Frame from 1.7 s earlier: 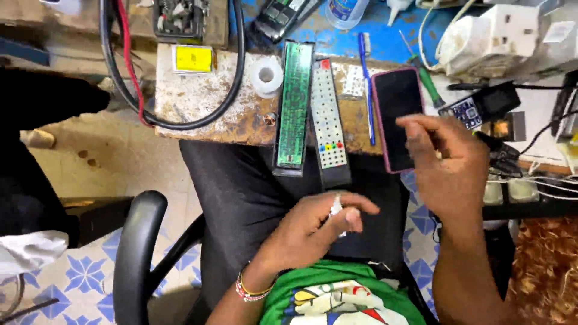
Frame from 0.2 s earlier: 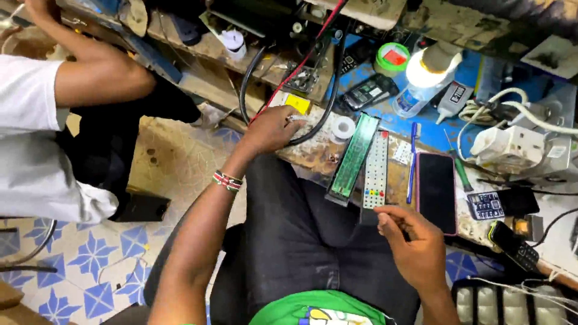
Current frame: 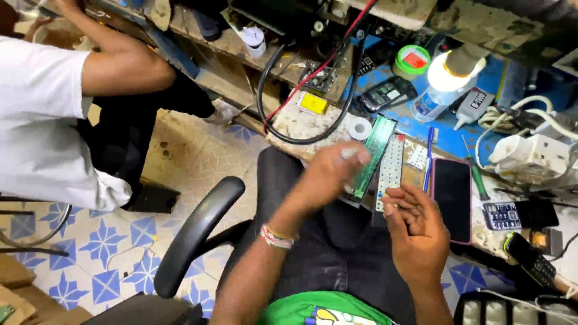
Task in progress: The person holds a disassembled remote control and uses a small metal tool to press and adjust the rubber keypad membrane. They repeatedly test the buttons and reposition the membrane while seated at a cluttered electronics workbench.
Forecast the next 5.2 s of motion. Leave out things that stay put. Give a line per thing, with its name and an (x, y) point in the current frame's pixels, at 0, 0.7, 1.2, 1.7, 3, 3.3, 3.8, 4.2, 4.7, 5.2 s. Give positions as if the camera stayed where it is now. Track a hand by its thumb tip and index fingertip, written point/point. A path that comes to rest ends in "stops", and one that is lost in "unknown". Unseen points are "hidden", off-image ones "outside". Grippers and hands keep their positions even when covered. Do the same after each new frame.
small white dotted keypad contact sheet: (417, 157) (417, 157) (417, 157) (417, 157) (417, 157) (417, 157) (417, 157) (410, 187) (389, 210) (380, 218)
thin white sticker scrap: (350, 153) (378, 222) (383, 237) (383, 239) (308, 123) stops
left hand: (366, 153)/(361, 160) (371, 215)/(381, 230) (371, 220)/(375, 240) (373, 225)/(374, 239) (314, 127)/(319, 111) (325, 142)/(332, 138) (346, 168)/(352, 167) (392, 184)/(398, 175) (395, 214)/(392, 202) (386, 215)/(386, 211)
right hand: (389, 209)/(403, 187) (439, 233)/(442, 227) (422, 244)/(421, 242) (422, 249)/(419, 247) (427, 208)/(431, 200) (429, 188)/(429, 182) (420, 155)/(422, 145) (423, 180)/(428, 179) (403, 206)/(407, 202) (398, 211)/(394, 217)

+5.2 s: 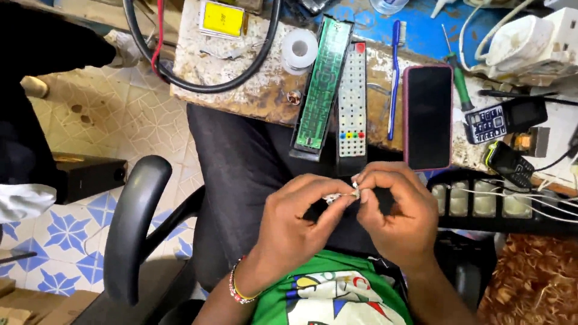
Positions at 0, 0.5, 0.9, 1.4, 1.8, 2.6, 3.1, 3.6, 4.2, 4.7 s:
black remote shell with rubber keypad: (352, 108) (352, 108) (352, 108) (385, 136) (312, 182) (308, 224) (311, 228) (299, 242) (312, 240) (319, 241)
small white dotted keypad contact sheet: (343, 192) (253, 60) hidden hidden hidden hidden hidden hidden hidden hidden
left hand: (349, 197)/(349, 190) (257, 66)/(228, 40) (299, 160)/(301, 167) (325, 198)/(331, 185) (253, 170)/(326, 172) (274, 299)/(323, 219) (285, 314)/(326, 223) outside/(320, 253) (252, 260)/(334, 247) (262, 276)/(344, 249)
right hand: (365, 184)/(361, 188) (384, 138)/(378, 144) (363, 169)/(359, 174) (395, 227)/(391, 228) (360, 278)/(358, 279) (337, 256)/(336, 250) (333, 256)/(334, 252) (330, 283)/(329, 266) (328, 286)/(335, 287) (323, 284)/(333, 289)

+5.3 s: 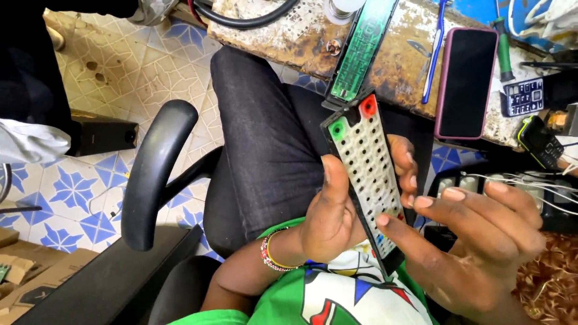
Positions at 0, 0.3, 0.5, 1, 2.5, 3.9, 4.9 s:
black remote shell with rubber keypad: (368, 181) (371, 181) (371, 182) (370, 177) (368, 180) (359, 172) (248, 114)
left hand: (326, 160)/(407, 164) (328, 152)/(411, 167) (330, 159)/(411, 170) (333, 172)/(411, 174) (329, 174)/(408, 176) (312, 147)/(397, 156) (194, 69)/(263, 58)
right hand: (377, 217)/(383, 222) (381, 221)/(386, 226) (370, 219)/(380, 227) (370, 223)/(384, 225) (369, 227)/(380, 237) (418, 222)/(430, 229) (300, 37)/(314, 27)

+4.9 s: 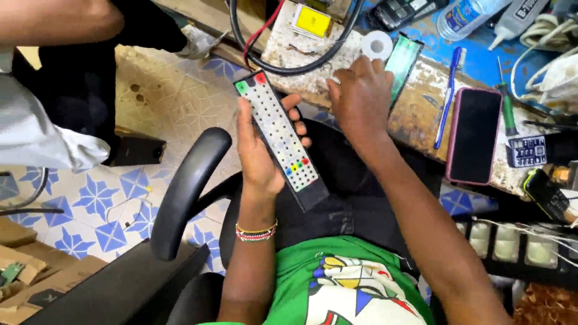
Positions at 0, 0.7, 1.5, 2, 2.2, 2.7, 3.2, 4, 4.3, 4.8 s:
black remote shell with rubber keypad: (282, 142) (336, 158) (357, 167) (363, 176) (363, 167) (369, 171) (372, 179) (358, 177) (352, 184) (351, 176)
small white dotted keypad contact sheet: hidden (392, 161) (401, 173) (413, 182) (414, 178) (411, 182) (415, 178) (412, 169) (413, 118) (402, 115)
left hand: (245, 103)/(299, 99) (376, 165)/(366, 146) (401, 184)/(390, 164) (403, 180)/(391, 165) (407, 181)/(395, 166) (411, 188)/(400, 175) (412, 185)/(401, 179) (398, 173)/(386, 155) (361, 148)/(380, 149) (312, 160)/(370, 151)
right hand: (328, 83)/(340, 76) (393, 169)/(403, 159) (418, 176)/(413, 177) (434, 183)/(432, 183) (421, 182)/(427, 178) (428, 183)/(422, 181) (422, 179)/(422, 179) (439, 167)/(433, 167) (440, 116)/(442, 115) (411, 200)/(410, 199)

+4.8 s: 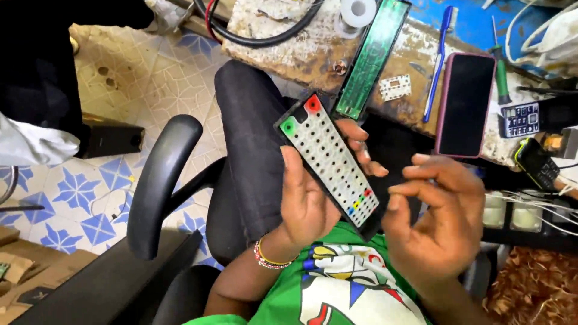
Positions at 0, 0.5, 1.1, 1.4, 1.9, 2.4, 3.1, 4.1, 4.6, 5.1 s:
black remote shell with rubber keypad: (332, 164) (325, 172) (324, 188) (325, 190) (333, 213) (317, 193) hidden hidden hidden hidden
left hand: (287, 149)/(353, 135) (277, 168)/(353, 150) (296, 224)/(352, 167) (303, 228)/(354, 170) (467, 225)/(507, 247) (266, 191)/(355, 176) unknown
right hand: (401, 188)/(400, 186) (373, 203)/(373, 199) (366, 206)/(371, 201) (363, 206)/(369, 199) (355, 221)/(366, 216) (361, 239)/(360, 244) (362, 228)/(359, 241) (370, 234)/(366, 243) (379, 230)/(362, 239) (378, 240)/(365, 247)

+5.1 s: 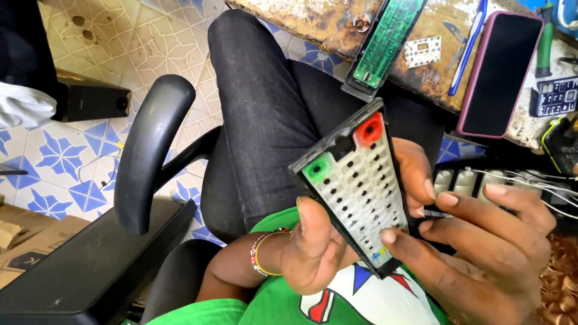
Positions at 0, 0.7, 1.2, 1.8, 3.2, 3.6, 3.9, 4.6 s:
black remote shell with rubber keypad: hidden (360, 193) (361, 191) (362, 181) (401, 196) (406, 199) (409, 200) (402, 206)
right hand: (404, 233)/(388, 241) (391, 230)/(388, 245) (398, 230)/(385, 240) (427, 247)/(405, 229) (398, 209)/(487, 129) (410, 224)/(463, 132) (407, 190)/(481, 105) (543, 216)/(530, 236)

